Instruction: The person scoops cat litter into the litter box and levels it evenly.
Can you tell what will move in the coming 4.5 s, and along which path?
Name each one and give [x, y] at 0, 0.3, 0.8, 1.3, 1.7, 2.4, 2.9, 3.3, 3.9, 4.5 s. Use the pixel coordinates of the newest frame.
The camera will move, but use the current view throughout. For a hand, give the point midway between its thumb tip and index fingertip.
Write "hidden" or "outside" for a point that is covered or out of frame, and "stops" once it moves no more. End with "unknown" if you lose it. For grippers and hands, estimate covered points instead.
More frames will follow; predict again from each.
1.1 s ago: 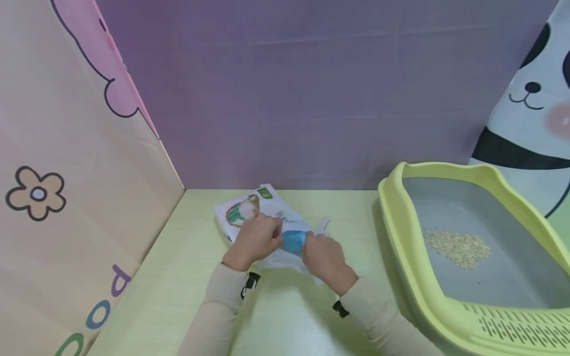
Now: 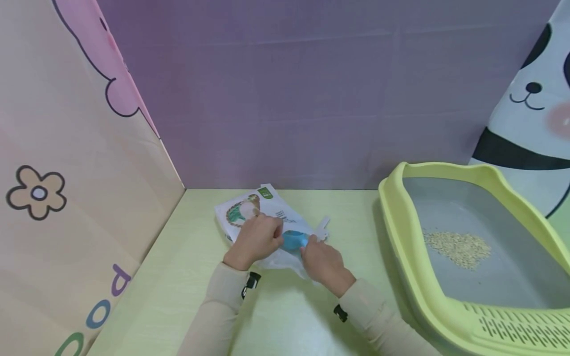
blue plastic scoop: [296, 241] [297, 241] [299, 243] [301, 245] [303, 245] [316, 251] [336, 251] [362, 238] [387, 227] [401, 223]
right hand: [309, 243] [309, 246] [315, 250] [318, 262] [320, 265] [342, 276] [365, 277] [389, 265] [413, 257] [425, 249]

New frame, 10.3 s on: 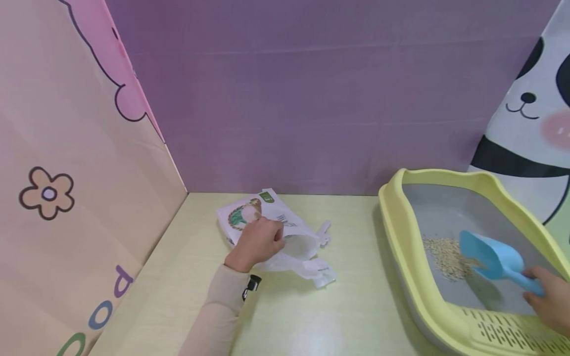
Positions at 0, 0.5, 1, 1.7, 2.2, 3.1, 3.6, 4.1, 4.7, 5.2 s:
blue plastic scoop: hidden hidden [512, 237] [485, 214] [440, 211] [371, 230] [343, 243] [325, 256] [320, 262] [316, 265]

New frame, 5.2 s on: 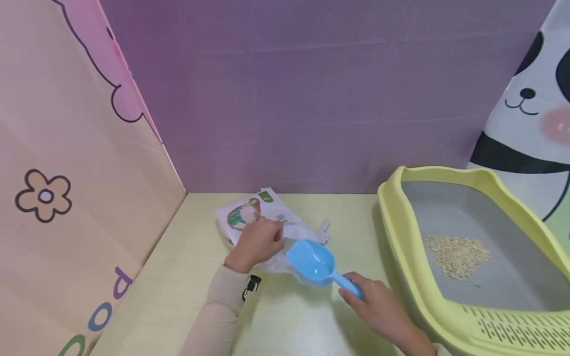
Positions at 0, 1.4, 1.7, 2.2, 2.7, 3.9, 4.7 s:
blue plastic scoop: [316, 264] [305, 260] [306, 257] [303, 253] [301, 251] [297, 248] [297, 247]
right hand: [339, 288] [324, 278] [325, 275] [322, 270] [319, 264] [309, 253] [307, 256]

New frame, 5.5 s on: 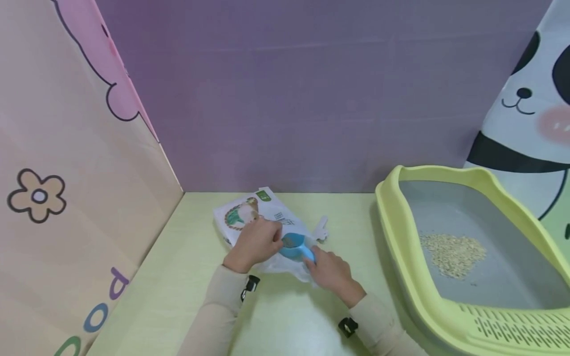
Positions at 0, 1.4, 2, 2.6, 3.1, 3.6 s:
blue plastic scoop: [297, 247] [300, 250] [306, 253] [322, 255] [352, 239] [382, 224]
right hand: [308, 260] [318, 267] [331, 270] [353, 272] [382, 257] [414, 245]

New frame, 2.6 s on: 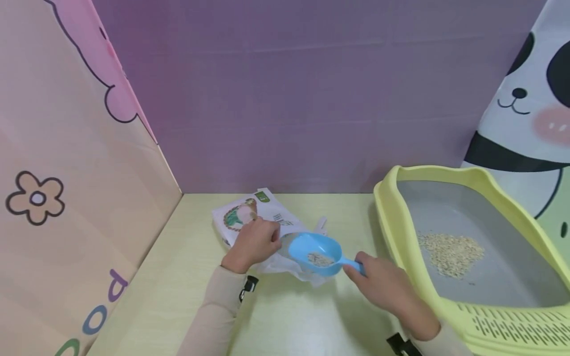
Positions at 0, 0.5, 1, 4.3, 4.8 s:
blue plastic scoop: [321, 255] [350, 239] [380, 224] hidden hidden
right hand: [352, 271] [380, 256] [412, 244] unknown

